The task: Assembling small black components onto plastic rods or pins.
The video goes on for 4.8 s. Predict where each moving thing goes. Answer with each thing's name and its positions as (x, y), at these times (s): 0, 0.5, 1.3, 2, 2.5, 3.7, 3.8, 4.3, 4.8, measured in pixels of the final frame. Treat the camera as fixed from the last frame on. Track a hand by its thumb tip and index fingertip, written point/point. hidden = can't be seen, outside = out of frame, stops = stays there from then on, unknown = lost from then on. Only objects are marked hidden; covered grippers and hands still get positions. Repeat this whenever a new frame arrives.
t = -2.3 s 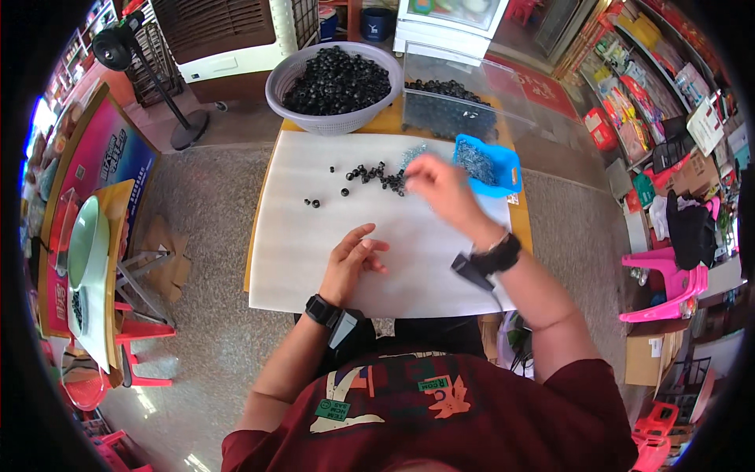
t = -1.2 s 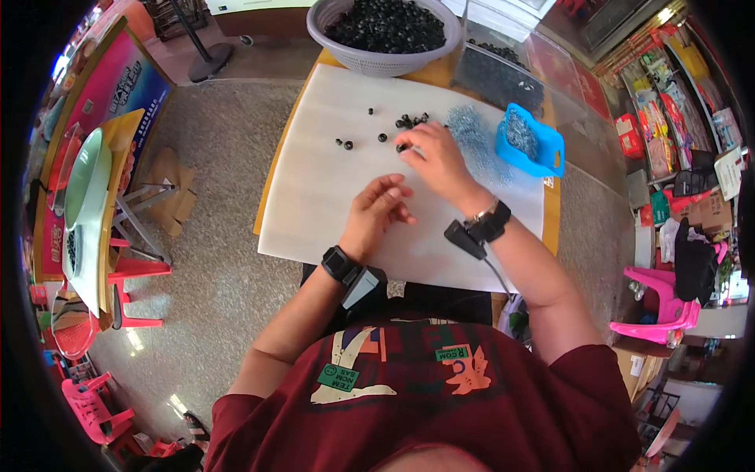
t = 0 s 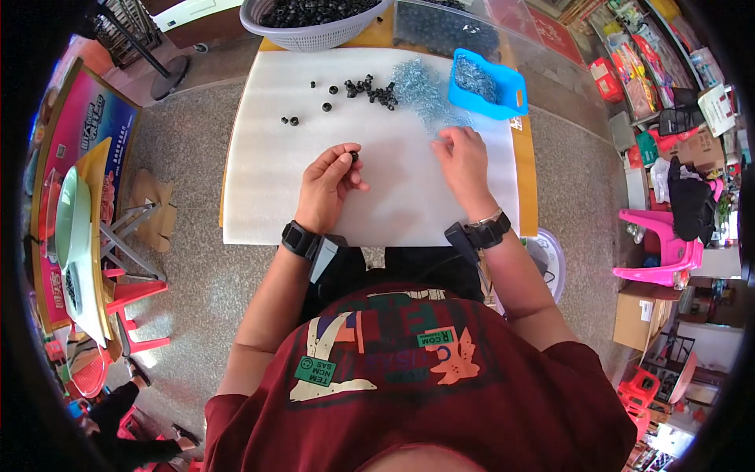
round black plastic cap: (354, 156) (362, 158) (363, 161) (364, 158) hidden (360, 158) (360, 158) (368, 166) hidden
small black plastic insert: (284, 120) (284, 120) (284, 120) (284, 120) hidden hidden hidden (370, 167) hidden
tiny silvery-blue pin: hidden (411, 147) (367, 160) hidden hidden hidden hidden hidden hidden
left hand: (347, 155)/(358, 148) (354, 158)/(368, 151) (357, 161)/(369, 155) (356, 159)/(367, 153) (353, 159)/(364, 152) (353, 160)/(364, 151) (354, 160)/(365, 151) (363, 165)/(373, 160) (356, 157)/(375, 166)
right hand: (440, 145)/(444, 140) (413, 150)/(415, 145) (376, 158)/(368, 151) (327, 112)/(326, 105) (291, 113)/(294, 110) (371, 158)/(372, 153) (371, 158)/(372, 153) (378, 170)/(380, 165) (364, 171)/(373, 166)

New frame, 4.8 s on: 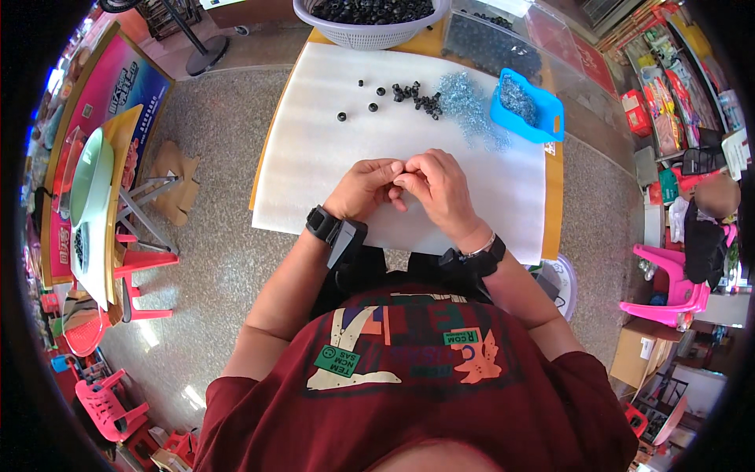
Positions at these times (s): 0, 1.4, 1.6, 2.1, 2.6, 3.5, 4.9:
round black plastic cap: (373, 106) (373, 106) (373, 106) (373, 106) (402, 157) (401, 163) (401, 164)
left hand: (397, 160)/(414, 172) (392, 160)/(406, 158) (395, 163)/(408, 160) (392, 160)/(405, 155) (391, 158)/(402, 151) (392, 165)/(400, 157) (394, 165)/(403, 159)
right hand: (404, 175)/(413, 172) (511, 29)/(513, 23) (503, 34)/(504, 27) (380, 111)/(378, 105) (409, 162)/(404, 150) (482, 167)/(482, 165) (491, 158)/(491, 153)

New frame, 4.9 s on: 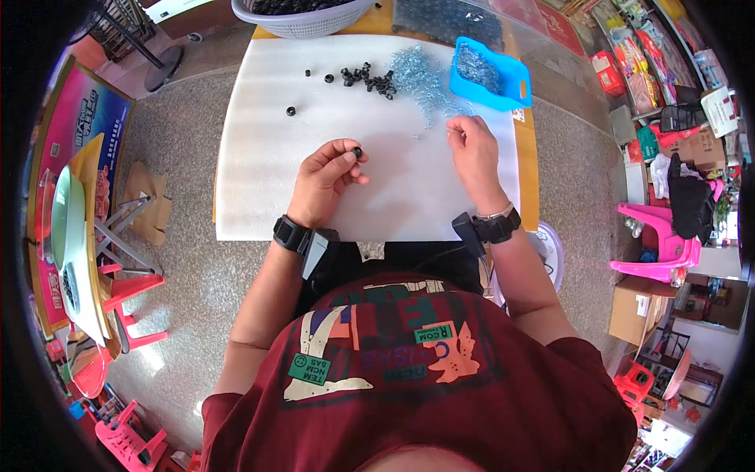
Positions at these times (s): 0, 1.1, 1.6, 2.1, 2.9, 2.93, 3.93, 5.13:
tiny silvery-blue pin: hidden (425, 142) (381, 146) hidden hidden hidden (368, 148) hidden
right hand: (455, 132)/(454, 127) (430, 143)/(431, 137) (389, 147)/(385, 142) (373, 150)/(371, 146) (386, 143)/(388, 137) (390, 141)/(391, 134) (379, 150)/(380, 145) (364, 113)/(368, 107)

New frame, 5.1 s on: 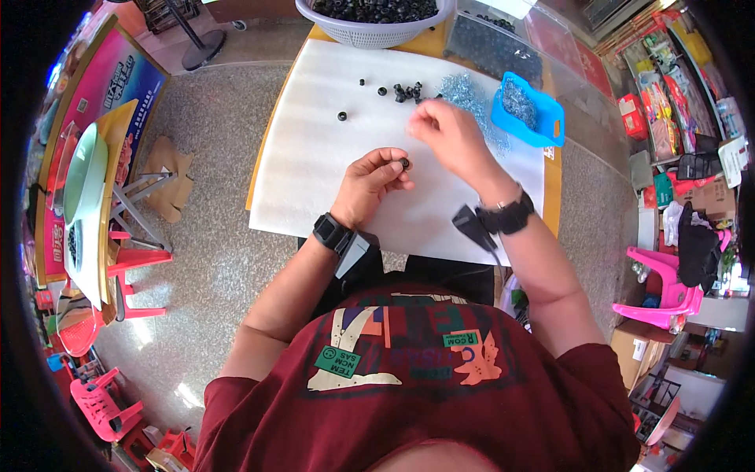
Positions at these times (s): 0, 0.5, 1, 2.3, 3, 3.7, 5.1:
small black plastic insert: (362, 81) (364, 81) (415, 140) (429, 167) hidden hidden hidden
left hand: (396, 165)/(405, 155) (396, 166)/(404, 155) (389, 159)/(397, 149) (410, 167)/(418, 159) (415, 174)/(421, 168) (413, 173)/(425, 177) (390, 153)/(401, 149)
right hand: (414, 130)/(419, 126) (369, 82)/(371, 80) (422, 146)/(412, 137) (435, 171)/(433, 163) (431, 180)/(435, 175) (425, 185)/(430, 176) (492, 85)/(486, 79)

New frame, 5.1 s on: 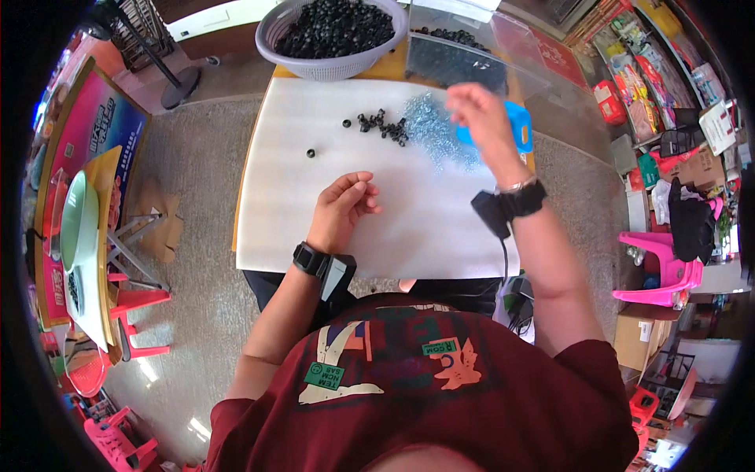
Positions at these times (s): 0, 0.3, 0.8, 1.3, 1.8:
round black plastic cap: hidden hidden (369, 136) (370, 138) (369, 183)
right hand: (452, 102)/(447, 97) (403, 134)/(395, 127) (377, 132)/(374, 132) (377, 142)/(372, 136) (381, 182)/(375, 173)

